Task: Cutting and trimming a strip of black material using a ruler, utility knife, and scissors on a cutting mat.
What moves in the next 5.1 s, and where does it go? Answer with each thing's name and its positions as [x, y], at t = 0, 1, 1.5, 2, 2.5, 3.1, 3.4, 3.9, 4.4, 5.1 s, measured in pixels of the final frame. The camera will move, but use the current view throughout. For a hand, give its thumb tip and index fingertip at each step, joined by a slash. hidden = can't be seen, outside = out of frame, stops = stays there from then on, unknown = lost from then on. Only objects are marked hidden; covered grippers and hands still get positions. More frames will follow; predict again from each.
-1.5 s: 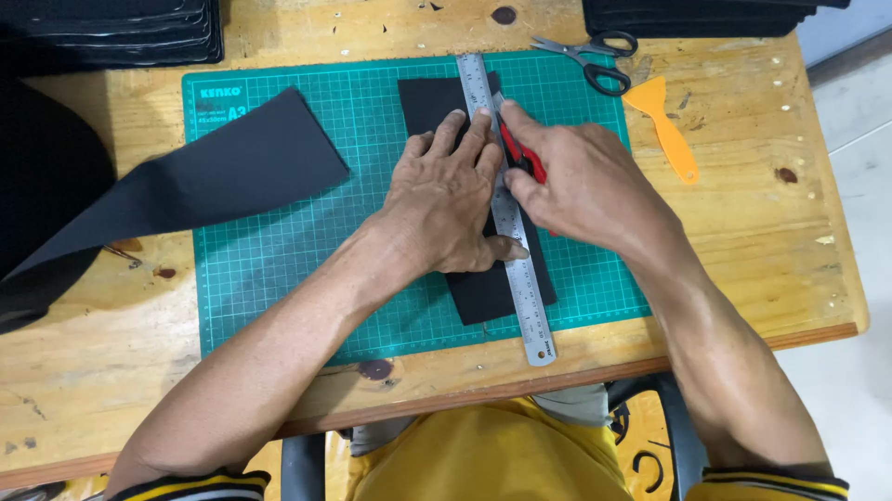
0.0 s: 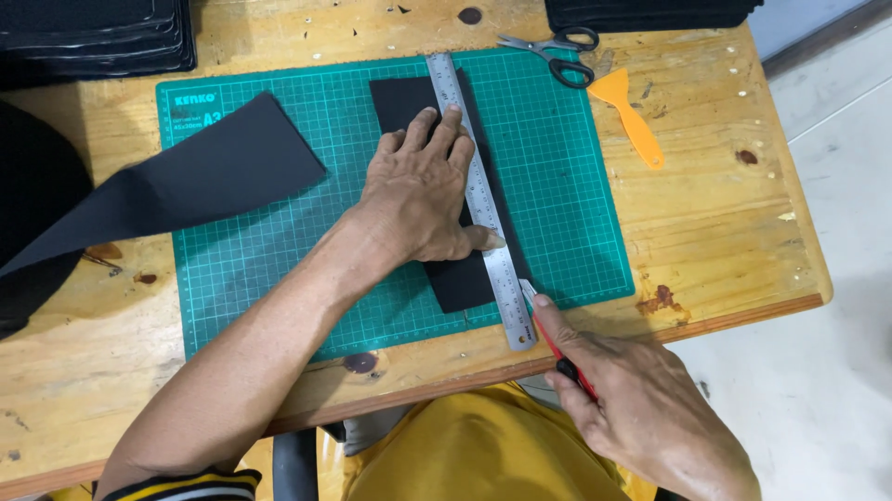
red utility knife: [560, 351] [513, 64] [489, 59] [488, 81] [490, 130] [490, 126] [484, 115] [509, 109] [536, 104] [552, 128]
thin black offcut strip: [496, 192] [496, 192] [506, 191] [521, 180] [526, 198] [526, 198] [526, 198] [526, 198] [526, 198] [535, 233]
right hand: [551, 380]/[536, 299] [479, 96]/[496, 68] [470, 93]/[490, 70] [473, 101]/[488, 33] [471, 128]/[472, 72] [468, 128]/[475, 70] [476, 133]/[475, 66] [500, 181]/[472, 119] [506, 142]/[535, 128] [525, 157]/[569, 143]

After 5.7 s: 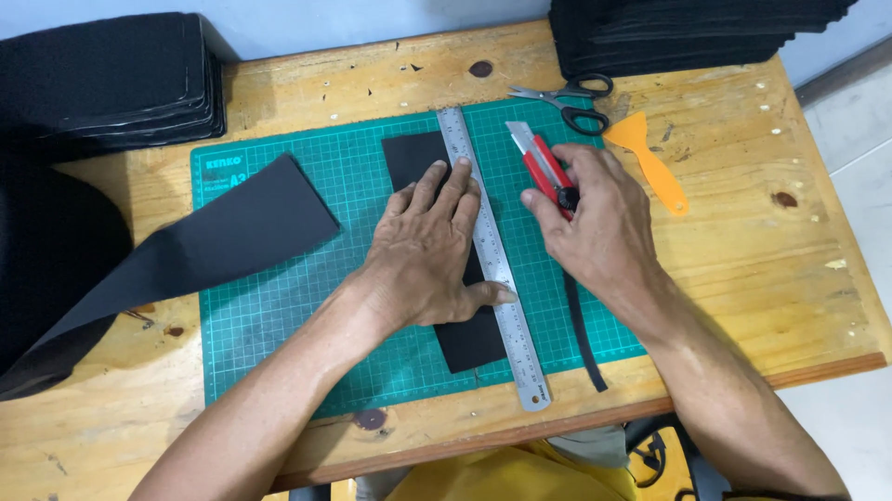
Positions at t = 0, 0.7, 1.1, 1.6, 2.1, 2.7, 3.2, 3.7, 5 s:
red utility knife: [549, 177] [525, 211] [525, 211] [525, 211] [525, 211] [510, 176] [558, 181] stops
steel ruler: [492, 259] [492, 259] [492, 259] [492, 259] [492, 259] [510, 250] [550, 216] stops
black rectangular fabric piece: [450, 253] [450, 253] [450, 253] [450, 253] [450, 253] [459, 245] [453, 245] [438, 242] [523, 235]
thin black offcut strip: [573, 292] [584, 265] [601, 250] [747, 254] [768, 460] hidden hidden hidden hidden
orange plastic scraper: [648, 161] [648, 161] [648, 161] [648, 161] [648, 161] [648, 161] [648, 164] [648, 167] [594, 172]
left hand: [516, 295]/[479, 180] [519, 297]/[478, 180] [519, 297]/[479, 179] [520, 297]/[482, 177] [521, 300]/[467, 172] [430, 221]/[404, 149] [419, 220]/[368, 143] [419, 204]/[369, 136] [457, 221]/[461, 199]
right hand: [526, 195]/[552, 152] [569, 200]/[575, 175] [597, 191]/[587, 169] [791, 215]/[785, 205] [836, 321]/[839, 300] [483, 221]/[474, 174] [567, 157]/[578, 124] [639, 175]/[657, 150] [544, 192]/[556, 171]

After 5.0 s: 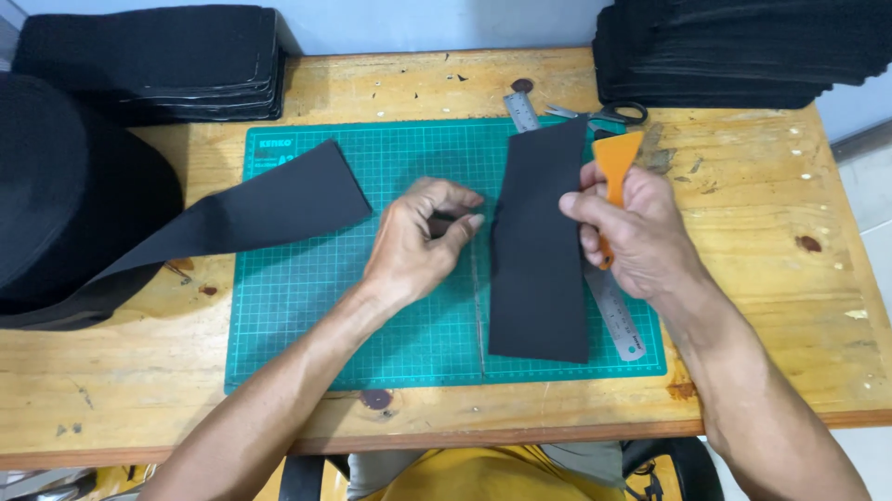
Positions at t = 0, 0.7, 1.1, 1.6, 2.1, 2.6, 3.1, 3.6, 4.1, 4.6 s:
black rectangular fabric piece: [539, 244] [455, 239] [465, 262] stops
orange plastic scraper: [613, 184] [573, 200] [553, 199] [457, 265] [423, 180] [393, 271] [356, 155] [344, 238] [303, 205] [294, 204]
left hand: [479, 220]/[485, 201] [468, 230]/[422, 157] [478, 249]/[430, 215] [461, 343]/[467, 289] [460, 350]/[466, 296] [457, 349]/[462, 295] [455, 348]/[461, 294] stops
right hand: [564, 203]/[577, 185] [542, 212]/[562, 188] [561, 210]/[550, 153] [503, 263]/[492, 234] [498, 185]/[487, 178] [485, 274]/[476, 252] [461, 150]/[455, 145] [460, 246]/[450, 223] [442, 204]/[441, 201] [429, 210]/[423, 201]

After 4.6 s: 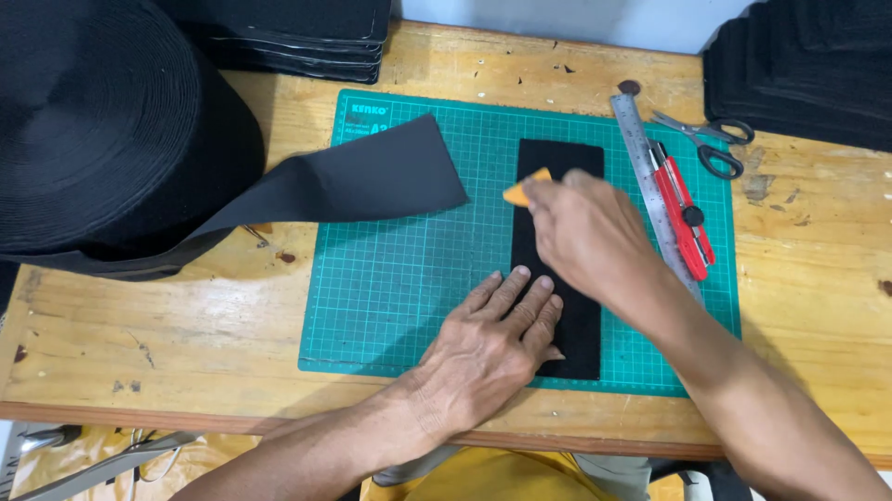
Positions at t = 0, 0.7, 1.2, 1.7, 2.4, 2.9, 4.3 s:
black rectangular fabric piece: [557, 257] [557, 257] [565, 259] [571, 262] [566, 269] [569, 228] [566, 243]
orange plastic scraper: [531, 191] [530, 177] [583, 153] [640, 165] [574, 211] [615, 197] [586, 216]
left hand: [562, 351]/[560, 299] [561, 351]/[561, 298] [551, 344]/[562, 296] [554, 363]/[536, 297] [508, 299]/[514, 244] [548, 317]/[551, 268] [572, 406]/[591, 341]
right hand: [540, 205]/[526, 195] [539, 184]/[534, 184] [571, 177]/[581, 124] [620, 190]/[635, 132] [583, 240]/[572, 199] [606, 226]/[607, 192] [602, 233]/[582, 217]

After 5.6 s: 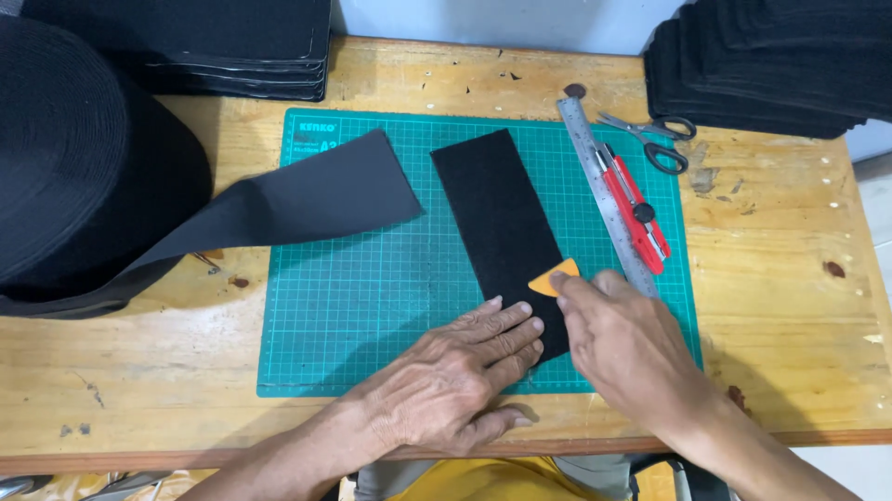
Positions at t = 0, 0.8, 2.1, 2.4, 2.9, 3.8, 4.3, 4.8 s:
orange plastic scraper: [557, 280] [498, 236] [495, 214] [445, 144] [517, 248] [473, 159] [487, 231] [505, 238]
left hand: [531, 419]/[544, 347] [524, 421]/[540, 344] [531, 429]/[540, 323] stops
right hand: [566, 301]/[548, 273] [512, 257]/[495, 240] [509, 234]/[494, 217] [465, 152]/[454, 145] [528, 270]/[511, 240] [488, 169]/[479, 168] [491, 245]/[482, 225] [512, 266]/[498, 230]

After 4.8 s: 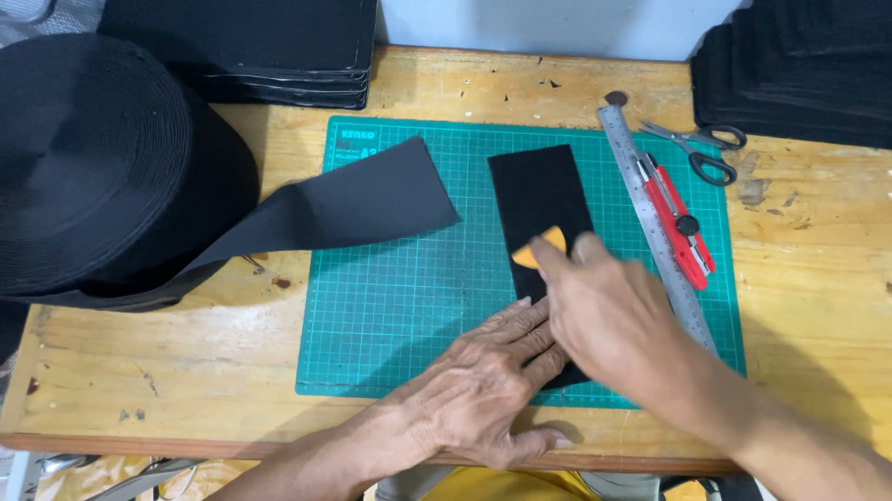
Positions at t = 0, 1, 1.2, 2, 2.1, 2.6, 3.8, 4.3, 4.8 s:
black rectangular fabric piece: [552, 263] [552, 263] [552, 263] [552, 263] [552, 263] [570, 273] [562, 272] stops
orange plastic scraper: [541, 249] [547, 241] [551, 259] [568, 184] [550, 143] [814, 200] [800, 264] stops
left hand: [567, 441]/[580, 336] [570, 444]/[582, 334] [569, 445]/[582, 333] [569, 442]/[581, 337] [573, 440]/[583, 336] [588, 393]/[567, 337] [494, 261]/[505, 233] [469, 271]/[481, 265] [545, 237]/[555, 233]
right hand: [547, 278]/[532, 240] [560, 253]/[543, 244] [561, 278]/[544, 248] [575, 195]/[568, 189] [568, 152]/[561, 156] [809, 213]/[822, 199] [572, 305]/[578, 286] [579, 297]/[582, 283] [582, 296]/[584, 281]

